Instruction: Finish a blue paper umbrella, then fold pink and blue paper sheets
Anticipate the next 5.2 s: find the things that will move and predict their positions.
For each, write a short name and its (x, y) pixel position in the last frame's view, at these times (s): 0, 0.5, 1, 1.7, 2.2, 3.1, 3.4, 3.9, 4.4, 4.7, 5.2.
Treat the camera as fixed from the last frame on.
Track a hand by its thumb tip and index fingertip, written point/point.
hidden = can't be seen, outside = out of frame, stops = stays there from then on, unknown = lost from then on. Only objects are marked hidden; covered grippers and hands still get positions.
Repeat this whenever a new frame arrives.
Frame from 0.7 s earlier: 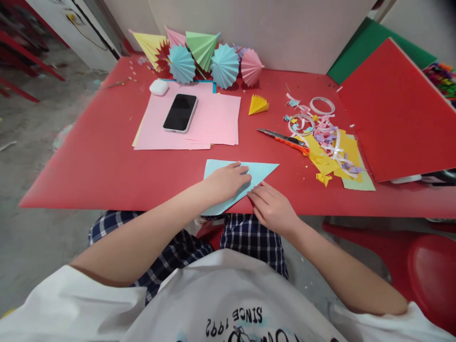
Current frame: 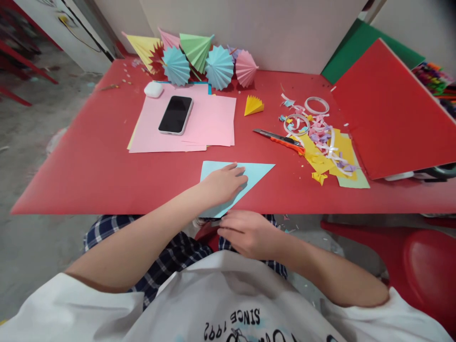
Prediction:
light blue paper sheet: (228, 182) (228, 182) (228, 181) (230, 170) stops
left hand: (241, 186)/(244, 183) (241, 186)/(245, 183) (242, 187)/(245, 182) (248, 179)/(248, 170) (249, 181)/(247, 170) (244, 171)/(249, 169) (244, 171)/(248, 169) (244, 171)/(248, 169) (249, 177)/(250, 169) (250, 181)/(254, 166) (249, 181)/(253, 166)
right hand: (230, 231)/(221, 230) (268, 183)/(260, 178) (285, 169)/(278, 159) (262, 178)/(254, 173) (279, 162)/(273, 158) (229, 212)/(223, 205) (209, 242)/(203, 239) (253, 186)/(247, 179) (273, 162)/(270, 157) (268, 161)/(267, 158) (252, 173)/(255, 157)

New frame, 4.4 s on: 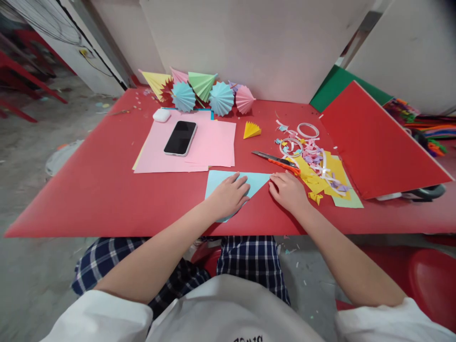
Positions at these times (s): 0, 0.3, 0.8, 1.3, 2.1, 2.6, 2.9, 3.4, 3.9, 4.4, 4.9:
left hand: (249, 197)/(250, 189) (250, 201)/(254, 186) (250, 202)/(253, 186) (251, 221)/(251, 194) (237, 246)/(232, 220) (253, 191)/(257, 189) (253, 192)/(258, 189) (254, 194)/(264, 186) (254, 194)/(264, 186) (259, 193)/(265, 185) (261, 195)/(266, 184)
right hand: (272, 183)/(269, 177) (267, 182)/(266, 178) (252, 193)/(255, 178) (250, 200)/(255, 178) (254, 193)/(255, 178) (254, 195)/(255, 178) (264, 195)/(259, 185) (277, 184)/(270, 176) (281, 178)/(274, 172) (276, 184)/(267, 179) (275, 186)/(265, 180)

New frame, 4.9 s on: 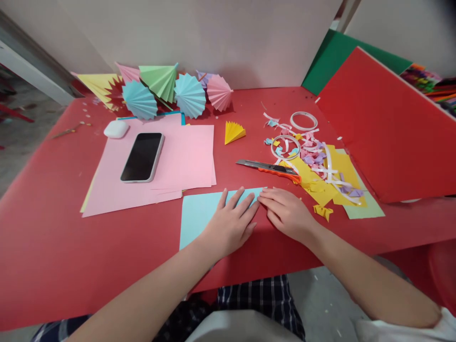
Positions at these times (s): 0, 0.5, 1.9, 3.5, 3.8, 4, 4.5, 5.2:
light blue paper sheet: (212, 217) (213, 215) (212, 220) (202, 255) (202, 255) (211, 226) (211, 241) (170, 332)
left hand: (254, 221)/(259, 203) (256, 222)/(260, 203) (249, 260)/(246, 222) (145, 321)/(165, 251) unknown
right hand: (270, 206)/(256, 199) (270, 207)/(257, 199) (267, 207)/(258, 203) (194, 311)/(175, 271) (193, 283)/(184, 243) (231, 215)/(233, 191) (243, 232)/(236, 206) (234, 298)/(233, 255)

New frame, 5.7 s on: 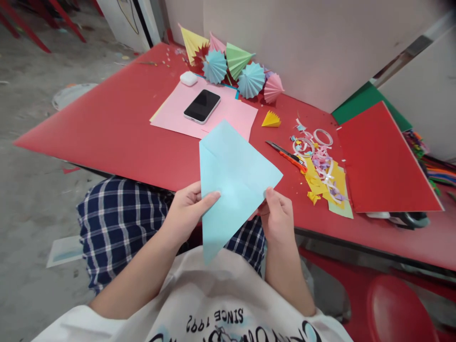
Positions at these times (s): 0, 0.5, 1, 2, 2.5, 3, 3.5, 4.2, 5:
light blue paper sheet: (233, 181) (230, 169) (279, 168) (259, 168) (257, 173) (257, 176) (257, 173) (256, 172) (260, 169)
left hand: (220, 192)/(222, 188) (212, 189)/(216, 196) (243, 194)/(238, 175) (262, 187)/(256, 165) (261, 186)/(255, 165) (258, 168)/(260, 162) (243, 185)/(242, 169) (221, 197)/(216, 176) (249, 183)/(249, 164)
right hand: (267, 188)/(254, 206) (247, 201)/(244, 206) unknown

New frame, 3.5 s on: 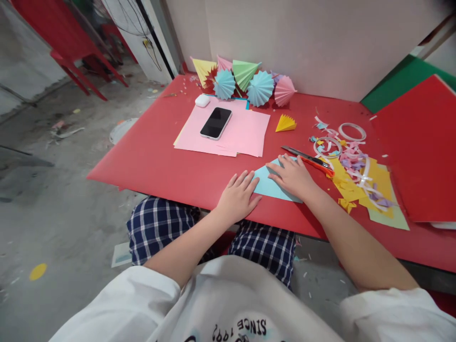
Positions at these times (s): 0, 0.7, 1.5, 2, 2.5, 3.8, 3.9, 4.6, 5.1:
left hand: (261, 196)/(259, 179) (239, 209)/(233, 189) (267, 192)/(266, 173) (267, 192)/(265, 173) (267, 175)/(265, 175) (231, 201)/(237, 191) (225, 202)/(230, 193) (275, 165)/(280, 159) (280, 169)/(285, 160)
right hand: (270, 175)/(268, 164) (269, 177)/(266, 165) (275, 190)/(271, 167) (268, 180)/(267, 164) (273, 174)/(272, 162) (273, 171)/(276, 158) (273, 171)/(276, 158) (309, 159)/(308, 152) (289, 161)/(287, 153)

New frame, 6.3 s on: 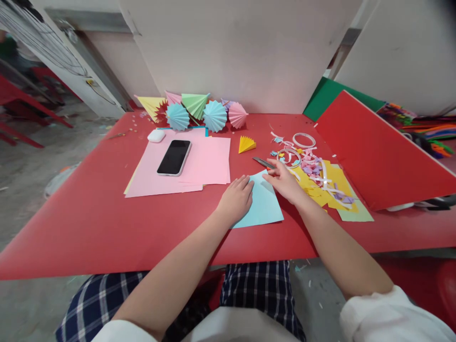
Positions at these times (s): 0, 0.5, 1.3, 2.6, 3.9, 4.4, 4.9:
light blue paper sheet: (258, 203) (258, 202) (251, 200) (248, 200) stops
left hand: (251, 193)/(254, 183) (247, 193)/(251, 186) (250, 196)/(252, 186) (242, 209)/(243, 196) (236, 216)/(238, 201) stops
right hand: (264, 175)/(266, 161) (264, 181)/(263, 162) (256, 181)/(250, 177) (244, 192)/(240, 180) (240, 202)/(236, 184) stops

